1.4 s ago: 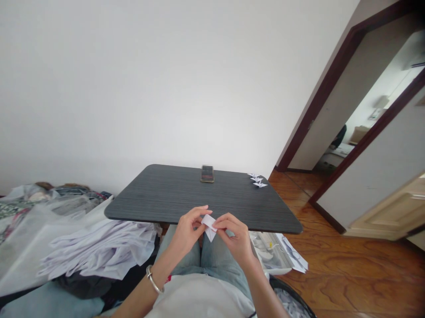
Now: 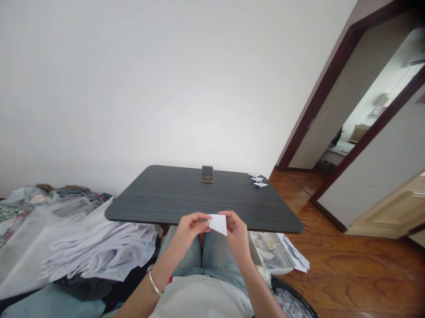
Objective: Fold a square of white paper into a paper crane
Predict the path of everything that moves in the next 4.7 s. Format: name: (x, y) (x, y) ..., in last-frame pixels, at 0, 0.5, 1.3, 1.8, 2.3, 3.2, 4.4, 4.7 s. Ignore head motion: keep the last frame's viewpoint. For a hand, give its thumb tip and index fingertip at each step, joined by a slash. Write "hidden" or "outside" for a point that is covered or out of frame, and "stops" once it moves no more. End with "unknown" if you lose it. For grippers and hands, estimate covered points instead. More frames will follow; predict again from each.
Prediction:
folded white origami paper: (218, 223) (216, 219) (215, 218) (211, 218) stops
left hand: (212, 224)/(213, 220) (207, 225)/(216, 214) (204, 222)/(216, 219) (211, 226)/(214, 214) (206, 219)/(208, 207) (205, 220)/(207, 211) (203, 225)/(208, 216) (205, 226)/(211, 224)
right hand: (218, 225)/(218, 218) (216, 222)/(212, 218) (217, 229)/(212, 226) (219, 222)/(216, 221) (217, 227)/(215, 226) (216, 228)/(214, 229) (210, 228)/(213, 223) (210, 228)/(214, 223)

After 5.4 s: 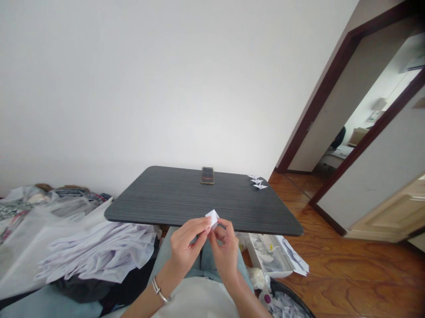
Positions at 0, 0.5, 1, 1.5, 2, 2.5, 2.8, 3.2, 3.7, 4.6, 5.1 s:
folded white origami paper: (212, 219) (212, 218) (211, 221) (209, 221) (209, 221) (207, 222) (206, 223) (208, 227) (203, 221) (198, 224) (199, 226)
left hand: (205, 230)/(212, 227) (208, 232)/(215, 231) (207, 235)/(214, 231) (212, 239)/(213, 239) (211, 238)/(214, 236) (211, 245)/(216, 241) (211, 246)/(217, 244) (204, 219)/(202, 209) (205, 222)/(203, 211) (203, 217)/(197, 216) (204, 218)/(201, 217)
right hand: (211, 230)/(215, 224) (210, 230)/(214, 224) (208, 232)/(212, 224) (206, 235)/(211, 226) (208, 233)/(212, 226) (213, 227)/(212, 226) (215, 224)/(213, 230) (214, 224)/(217, 220) (209, 227)/(210, 224) (207, 230)/(207, 224) (206, 231)/(206, 226)

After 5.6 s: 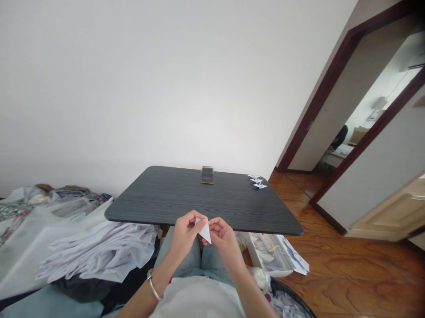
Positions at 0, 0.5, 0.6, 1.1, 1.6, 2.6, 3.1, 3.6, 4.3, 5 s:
folded white origami paper: (204, 230) (212, 224) (212, 224) (206, 221) (209, 227) (211, 235) (212, 233) (209, 231) (209, 231) (205, 224)
left hand: (206, 219)/(206, 222) (209, 232)/(212, 229) (208, 232)/(212, 229) (205, 218)/(205, 223) (210, 225)/(206, 218) (211, 230)/(212, 231) (216, 234)/(216, 229) (211, 232)/(212, 231) (211, 231)/(212, 230) (203, 219)/(206, 221)
right hand: (204, 231)/(208, 226) (214, 223)/(214, 222) (213, 224)/(213, 224) (209, 227)/(209, 229) (213, 222)/(214, 233) (218, 220)/(218, 227) (222, 217)/(221, 226) (217, 218)/(217, 226) (218, 218)/(218, 226) (207, 227)/(211, 235)

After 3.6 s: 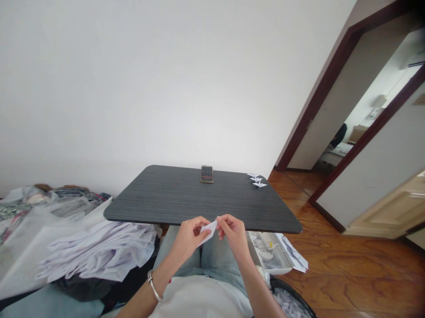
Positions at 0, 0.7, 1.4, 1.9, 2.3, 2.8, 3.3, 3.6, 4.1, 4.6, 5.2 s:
folded white origami paper: (209, 231) (209, 230) (205, 223) (207, 218) (204, 218) (203, 219) (204, 219) (207, 220) (207, 224) stops
left hand: (211, 231)/(212, 230) (211, 230)/(212, 229) (203, 218)/(206, 220) (210, 224)/(208, 218) (203, 218)/(198, 217) (203, 219)/(198, 211) (203, 220)/(197, 205) (203, 218)/(204, 209) (206, 227)/(208, 212) (206, 228)/(209, 221) (211, 238)/(210, 218)
right hand: (217, 217)/(217, 225) (218, 217)/(218, 225) (207, 226)/(211, 234) (215, 226)/(210, 225) (209, 228)/(206, 229) (213, 224)/(208, 220) (216, 223)/(211, 219) (217, 223)/(214, 213) (215, 224)/(210, 218) (215, 225)/(212, 219) (212, 228)/(211, 219)

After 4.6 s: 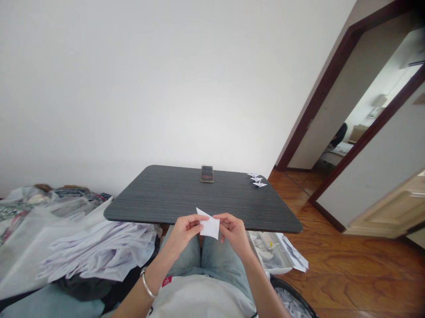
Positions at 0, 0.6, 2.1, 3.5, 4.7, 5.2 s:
folded white origami paper: (209, 225) (208, 224) (207, 217) stops
left hand: (206, 228)/(210, 220) (211, 238)/(210, 218) (205, 223)/(206, 208) (202, 218)/(205, 209) (198, 218)/(207, 214) (198, 222)/(208, 212)
right hand: (215, 225)/(212, 219) (212, 228)/(212, 219) (211, 223)/(214, 223) (210, 226)/(209, 224) (208, 227)/(207, 219) (207, 225)/(204, 224)

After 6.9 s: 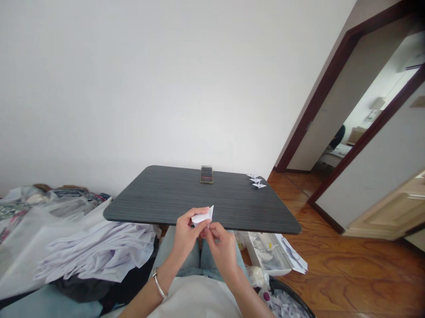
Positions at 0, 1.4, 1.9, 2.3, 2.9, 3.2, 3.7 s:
folded white origami paper: (204, 216) (208, 218) (211, 218) (212, 217) (212, 217) (211, 219) (211, 224)
left hand: (208, 220)/(208, 214) (207, 221)/(210, 211) (204, 229)/(207, 222) (207, 229)/(210, 227) (204, 223)/(208, 225) (201, 223)/(208, 224) (209, 226)/(211, 218)
right hand: (207, 228)/(204, 234) (212, 222)/(210, 234) (216, 222)/(212, 233) (218, 223)/(214, 233) (218, 223)/(213, 231) (216, 222)/(212, 230) (214, 220)/(211, 231)

